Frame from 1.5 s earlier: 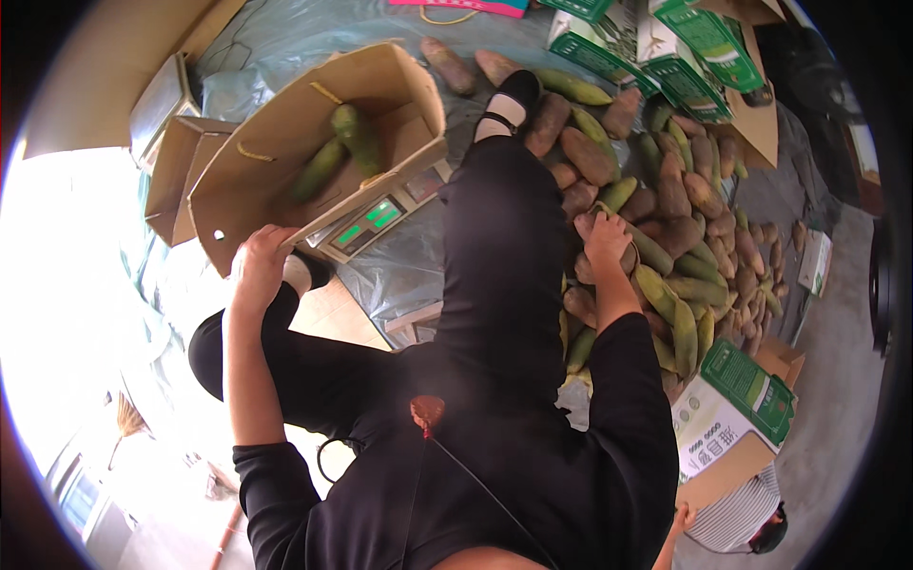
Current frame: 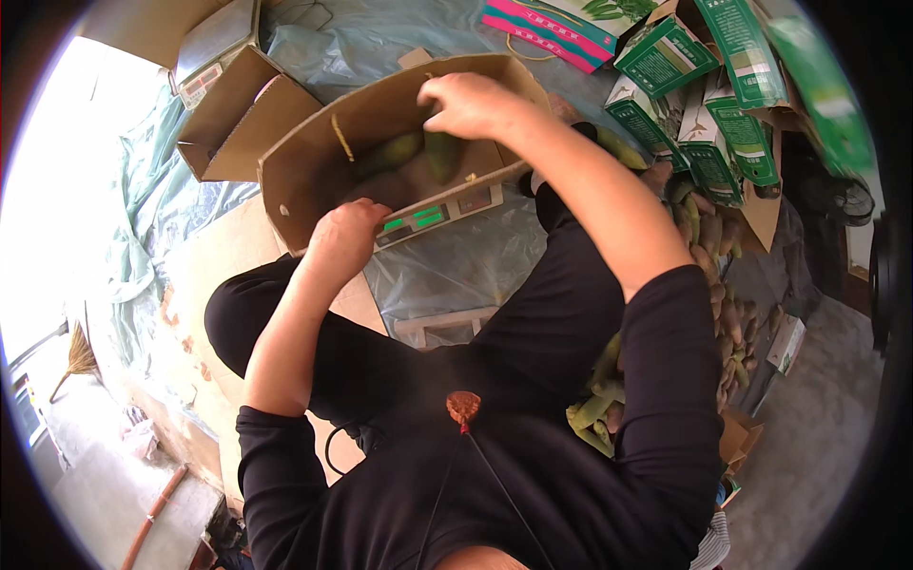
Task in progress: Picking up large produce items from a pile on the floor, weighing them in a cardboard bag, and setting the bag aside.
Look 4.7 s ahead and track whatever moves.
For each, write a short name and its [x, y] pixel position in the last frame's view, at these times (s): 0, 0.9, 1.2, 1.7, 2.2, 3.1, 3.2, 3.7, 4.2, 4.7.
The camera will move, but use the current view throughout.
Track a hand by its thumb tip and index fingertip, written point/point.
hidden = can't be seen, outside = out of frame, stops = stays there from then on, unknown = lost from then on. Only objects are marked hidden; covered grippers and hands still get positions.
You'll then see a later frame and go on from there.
green printed cardboard bag with rope handles: [399, 150] [398, 150] [402, 151] [405, 153] [419, 150] [411, 147] [411, 148] [409, 151] [409, 147] [401, 153]
short curved green radish: [444, 152] [443, 142] [444, 150] [443, 140] [462, 149] stops
long green radish: hidden hidden hidden hidden hidden hidden hidden [686, 255] [611, 58] [418, 136]
left hand: [372, 224]/[387, 217] [369, 227]/[386, 220] [370, 232]/[388, 222] [373, 226]/[390, 216] [374, 220]/[384, 209] [367, 234]/[375, 215] [365, 232]/[374, 215] [361, 231]/[371, 211] [366, 230]/[374, 209] [356, 230]/[365, 213]
right hand: [429, 126]/[424, 103] [452, 119]/[463, 107] [432, 126]/[451, 115] [448, 116]/[476, 119] [637, 143]/[639, 123] [621, 320]/[626, 320] [628, 314]/[631, 317] [722, 257]/[715, 251] [732, 23]/[695, 1] [474, 101]/[460, 91]

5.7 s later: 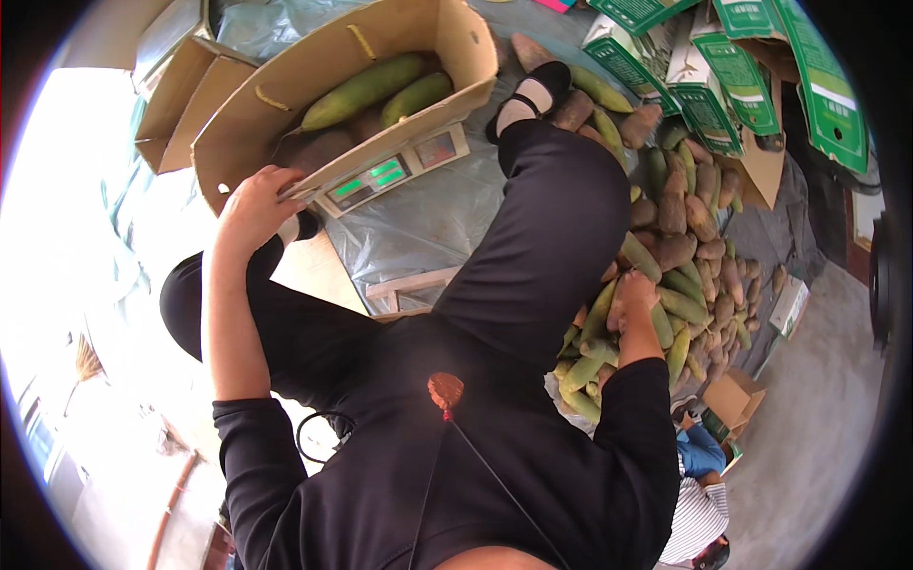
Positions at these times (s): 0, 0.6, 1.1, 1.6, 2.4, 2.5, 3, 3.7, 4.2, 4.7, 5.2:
green printed cardboard bag with rope handles: [342, 97] [334, 99] [331, 101] [315, 114] [340, 104] [340, 100] [342, 105] [335, 107] [338, 102] [337, 103] [327, 106]
yellowish-green radish: hidden [659, 256] [682, 47] [417, 79] [399, 117] stops
slender green radish with long root: hidden hidden hidden hidden hidden hidden hidden hidden [644, 243] [682, 96] [313, 114]
left hand: [297, 205]/[299, 178] [285, 211]/[290, 191] [289, 206]/[293, 189] [289, 206]/[292, 188] [287, 217]/[289, 188] [285, 218]/[289, 189] [290, 213]/[295, 187] [281, 219]/[285, 192] [289, 214]/[296, 191] [301, 207]/[301, 189] [298, 201]/[302, 186]
right hand: [623, 279]/[627, 275] [712, 241]/[703, 241] unknown

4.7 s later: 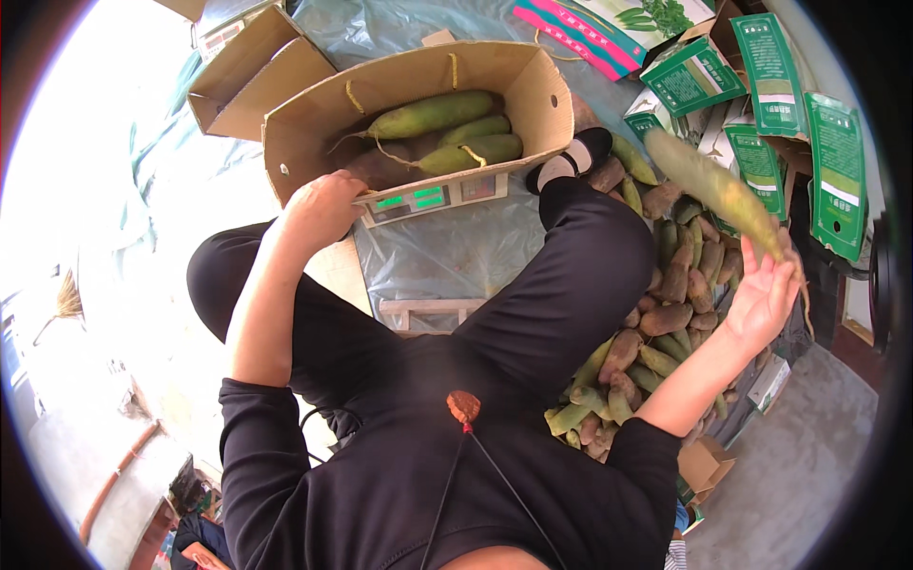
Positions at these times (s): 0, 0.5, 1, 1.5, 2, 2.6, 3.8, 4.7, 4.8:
green printed cardboard bag with rope handles: [417, 121] [406, 121] [415, 127] [417, 131] [426, 129] [421, 131] [437, 137] [432, 128] [433, 125]
slender green radish with long root: [713, 188] [388, 123] [381, 137] stops
stubby yellow-green radish: hidden hidden hidden hidden [628, 415] [644, 372] [478, 131] stops
left hand: [358, 209]/[360, 191] [356, 203]/[361, 189] [357, 205]/[363, 174] [330, 173]/[334, 152] [333, 159]/[339, 141] [359, 177]/[359, 156] [355, 190]/[363, 169] [352, 162]/[359, 146] [358, 164]/[363, 147]
right hand: [793, 268]/[785, 241] [456, 95]/[451, 79] [676, 200]/[678, 184] [588, 344]/[594, 341] [610, 385]/[616, 373] [637, 375]/[658, 362] [670, 302]/[678, 295] [582, 378]/[584, 366] [583, 378]/[585, 364]

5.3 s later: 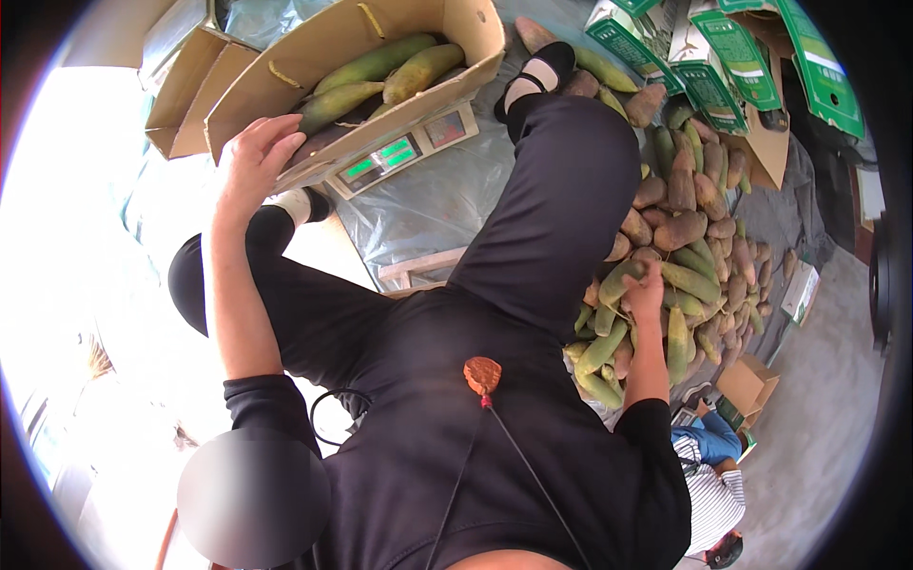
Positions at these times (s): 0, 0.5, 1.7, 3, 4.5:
green printed cardboard bag with rope handles: [354, 83] [346, 82] [352, 86] [337, 82] [325, 398]
green radish: [621, 281] [703, 96] [345, 133] stops
left hand: [297, 136]/[294, 119] [287, 135]/[286, 117] [240, 117]/[229, 100] [247, 157]/[244, 172] [296, 436]/[297, 443]
right hand: [625, 279]/[639, 263] [745, 125]/[770, 112] outside [496, 23]/[515, 29] [297, 360]/[302, 350]

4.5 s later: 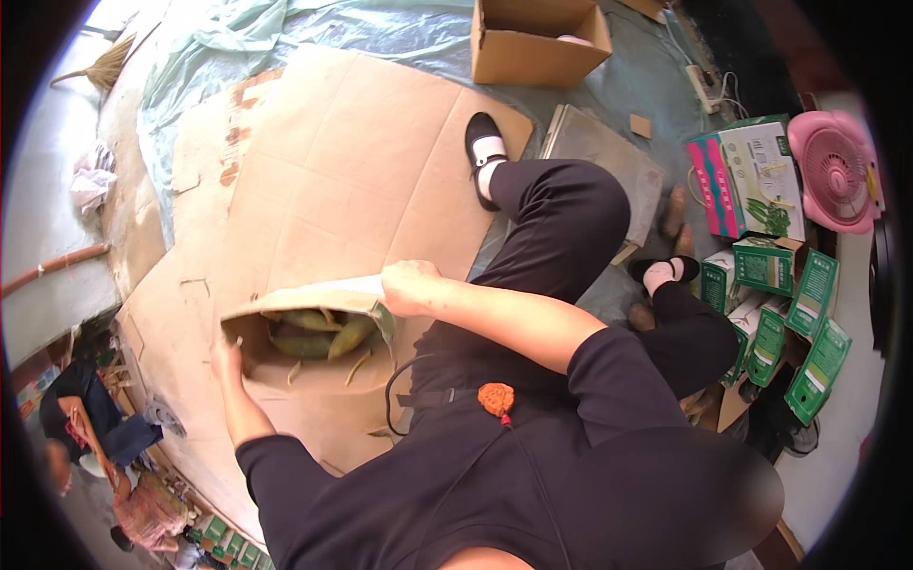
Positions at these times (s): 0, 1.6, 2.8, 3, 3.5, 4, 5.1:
green printed cardboard bag with rope handles: [311, 335] [270, 329] hidden hidden hidden hidden hidden
green printed cardboard bag: [819, 370] [819, 370] [819, 370] [819, 370] [826, 356] [841, 354] [672, 142]
left hand: [238, 340]/[229, 347] [354, 327]/[348, 316] [602, 178]/[617, 157] [604, 171]/[616, 152] [602, 165]/[611, 147] [626, 147]/[650, 133] [653, 178]/[653, 168]
right hand: [388, 297]/[395, 292] [655, 283]/[647, 277] [797, 430]/[794, 432] [806, 428]/[797, 423] [821, 394]/[820, 385] [833, 385]/[833, 377] [573, 464]/[570, 460]

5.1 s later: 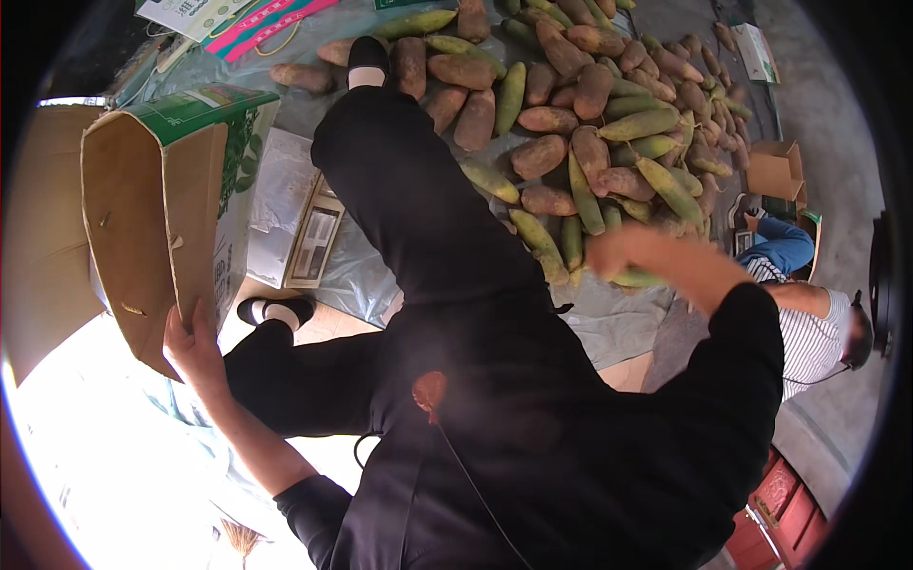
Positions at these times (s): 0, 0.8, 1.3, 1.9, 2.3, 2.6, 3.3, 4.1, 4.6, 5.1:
green printed cardboard bag: [174, 221] [217, 239] [224, 235] [234, 233] [234, 229] [222, 224] [223, 243] [228, 238] [237, 225] [235, 223]
tapered yellow-green radish: [671, 191] [671, 191] [671, 191] [671, 191] [637, 169] [577, 116] [149, 244] hidden hidden hidden
left hand: [197, 307]/[191, 302] [228, 296]/[226, 286] [231, 296]/[225, 285] [238, 293]/[235, 285] [242, 288]/[238, 276] [245, 272]/[238, 262] [252, 265]/[250, 255] [251, 270]/[246, 263] stops
right hand: [597, 275]/[593, 269] [572, 346]/[566, 345] [541, 280]/[532, 275] [640, 175]/[644, 151] [654, 187]/[657, 165] [604, 139]/[610, 103] [190, 228]/[155, 215] [182, 208]/[166, 198] [567, 117]/[557, 101] [608, 180]/[606, 169]

